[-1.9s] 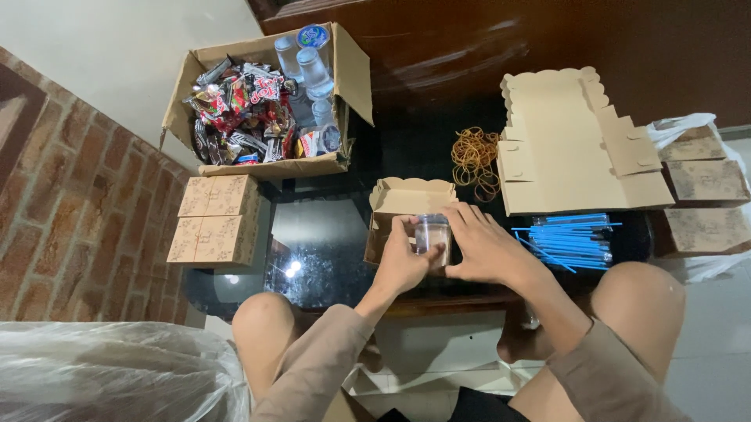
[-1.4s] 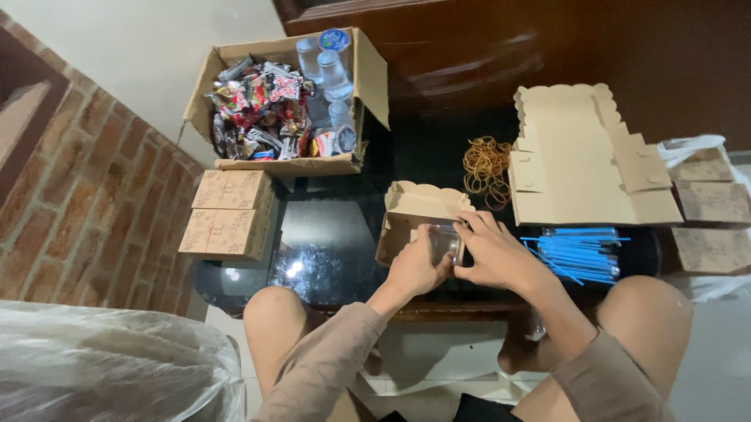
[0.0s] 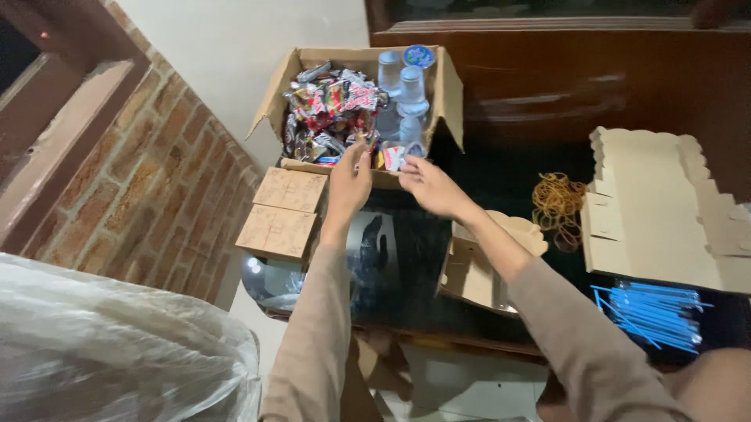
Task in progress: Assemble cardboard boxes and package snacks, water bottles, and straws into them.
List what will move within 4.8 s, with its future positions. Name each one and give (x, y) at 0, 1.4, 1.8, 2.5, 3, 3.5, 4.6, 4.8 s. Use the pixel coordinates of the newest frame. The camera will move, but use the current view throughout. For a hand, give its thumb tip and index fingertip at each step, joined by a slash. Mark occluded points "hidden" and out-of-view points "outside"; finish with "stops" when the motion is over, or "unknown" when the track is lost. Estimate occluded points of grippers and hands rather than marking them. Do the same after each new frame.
red snack packet: hidden (484, 258) (482, 269) (470, 279) (469, 279) (467, 281) (462, 277) (462, 277)
left hand: (366, 154)/(368, 146) (475, 228)/(481, 221) (458, 254)/(467, 225) (446, 267)/(460, 257) (448, 270)/(457, 261) (446, 270)/(449, 266) (412, 194)/(408, 173) (390, 169)/(383, 150)
right hand: (398, 180)/(406, 157) (484, 270)/(488, 239) (488, 259)/(484, 236) (486, 277)/(473, 260) (486, 278)/(472, 268) (485, 279)/(472, 268) (453, 204)/(443, 190) (411, 166)/(411, 155)

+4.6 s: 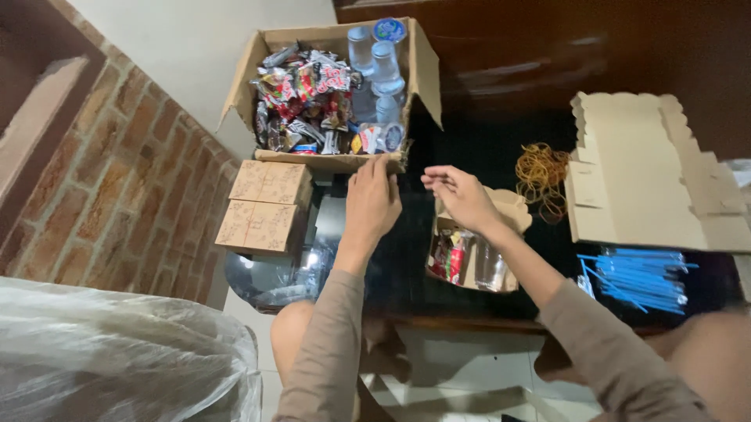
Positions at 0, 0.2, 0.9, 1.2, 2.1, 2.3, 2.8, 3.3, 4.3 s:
yellow wrapped snack: (357, 143) hidden hidden hidden (461, 244) (458, 247) (452, 251) (453, 251) (455, 261)
white and pink snack packet: (371, 137) (371, 137) (377, 131) (420, 140) (467, 219) (459, 224) (451, 234) (450, 235) (454, 241)
left hand: (393, 178)/(387, 156) (368, 154)/(360, 134) (382, 156)/(375, 136) (418, 191)/(418, 155) (461, 265)/(463, 229) (449, 270)/(453, 239) (430, 265)/(436, 252) (433, 263)/(438, 252) (354, 182)/(355, 172)
right hand: (435, 185)/(425, 171) (390, 149)/(390, 137) (361, 129)/(368, 135) (406, 135)/(397, 138) (470, 229)/(477, 213) (466, 231)/(467, 219) (459, 256)/(452, 241) (457, 260)/(455, 248) (416, 189)/(397, 188)

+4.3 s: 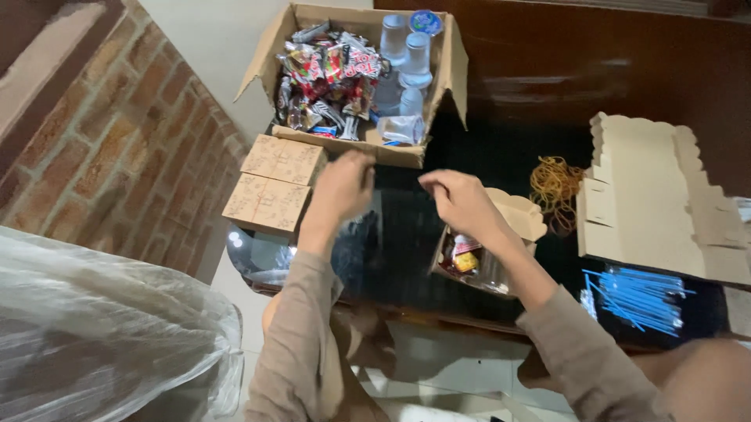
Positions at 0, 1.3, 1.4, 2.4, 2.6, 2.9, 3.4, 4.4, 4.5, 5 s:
small kraft snack box: (486, 249) (486, 249) (486, 249) (486, 249) (486, 249) (486, 249) (486, 249) (489, 248) (489, 249) (471, 238)
black Top chocolate bar: (364, 63) (379, 131) (389, 138) (505, 255) (497, 250) (491, 249) (480, 257) (483, 263) stops
left hand: (373, 172)/(375, 162) (379, 122)/(372, 114) (383, 124)/(376, 111) (487, 250)/(486, 232) (473, 242)/(471, 228) (453, 238)/(463, 226) (449, 241)/(453, 234) (459, 243)/(448, 223) (458, 245)/(448, 232) (446, 239)/(431, 231)
right hand: (437, 187)/(417, 183) (384, 124)/(375, 127) (392, 136)/(383, 135) (519, 256)/(518, 243) (517, 257)/(510, 242) (511, 257)/(508, 243) (500, 259)/(497, 254) (526, 282)/(536, 262) (500, 289)/(521, 260) (490, 276)/(507, 250)

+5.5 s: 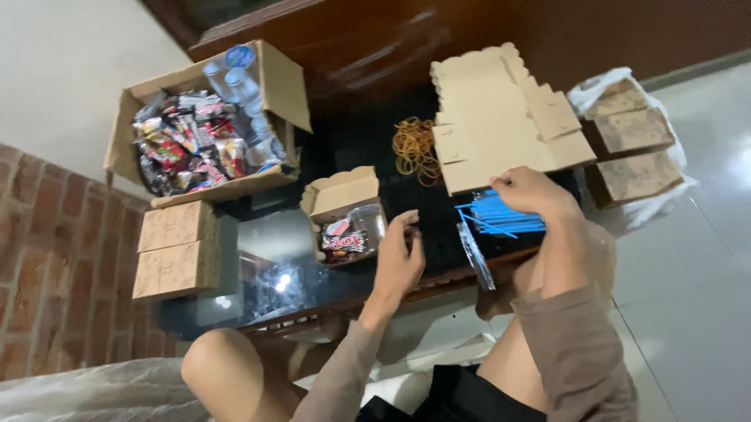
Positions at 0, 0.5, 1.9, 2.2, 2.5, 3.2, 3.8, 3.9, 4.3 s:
blue straw: hidden hidden (468, 209) (468, 208) (463, 211) (461, 211) (436, 192) (406, 195) (345, 232)
left hand: (416, 238)/(416, 212) (459, 218)/(462, 208) (455, 218)/(458, 205) (453, 218)/(441, 198) (446, 217)/(434, 200) (447, 223)/(435, 205) (420, 209)/(411, 194) (387, 208)/(378, 199) (321, 241)/(322, 233)
right hand: (488, 184)/(498, 196) (509, 213)/(522, 225) (484, 206)/(497, 224) (494, 204)/(497, 218) (493, 202)/(499, 215) (490, 208)/(491, 218) (460, 193)/(461, 186) (426, 202)/(426, 196) (362, 228)/(359, 227)

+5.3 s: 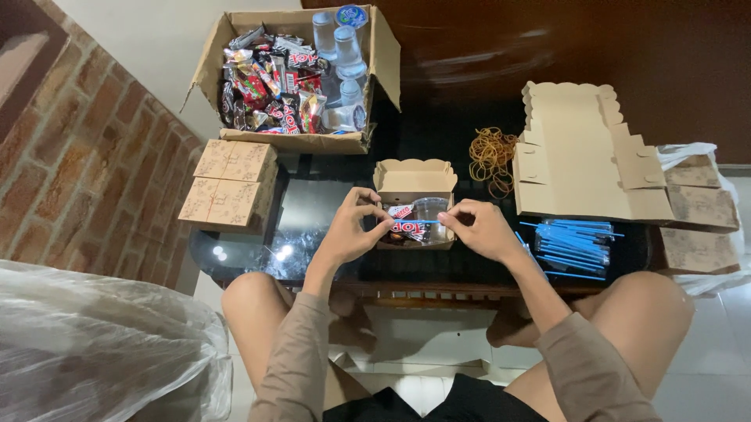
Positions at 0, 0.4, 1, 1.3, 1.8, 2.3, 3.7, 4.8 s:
blue straw: (415, 222) (420, 245) (420, 245) hidden hidden hidden hidden hidden
left hand: (392, 224)/(388, 222) (369, 203)/(367, 199) (377, 184)/(383, 178) (384, 196)/(384, 182) (374, 198)/(378, 182) (388, 249)/(382, 203) (390, 217)/(374, 192) (404, 226)/(408, 195)
right hand: (440, 216)/(442, 224) (454, 194)/(461, 199) (448, 190)/(447, 210) (462, 204)/(454, 183) (465, 208)/(454, 186) (447, 253)/(443, 206) (425, 230)/(433, 202) (428, 221)/(438, 189)

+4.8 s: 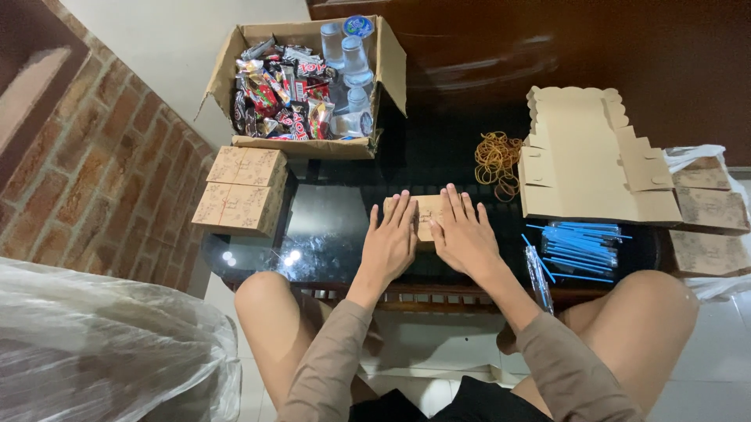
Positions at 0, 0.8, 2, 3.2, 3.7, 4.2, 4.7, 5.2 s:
rubber band: hidden hidden hidden hidden (498, 172) (509, 189) (466, 237) (453, 230)
left hand: (411, 230)/(415, 199) (412, 223)/(384, 185) (413, 233)/(369, 190) (495, 173)/(496, 176) (489, 175)/(498, 170) (498, 200)/(497, 203) (454, 253)/(458, 292) (428, 263)/(423, 260)
right hand: (434, 225)/(444, 193) (434, 217)/(455, 178) (444, 188)/(461, 181) (508, 185)/(510, 163) (504, 170)/(502, 165) (515, 177)/(515, 194) (474, 182)/(464, 191) (467, 180)/(456, 191)

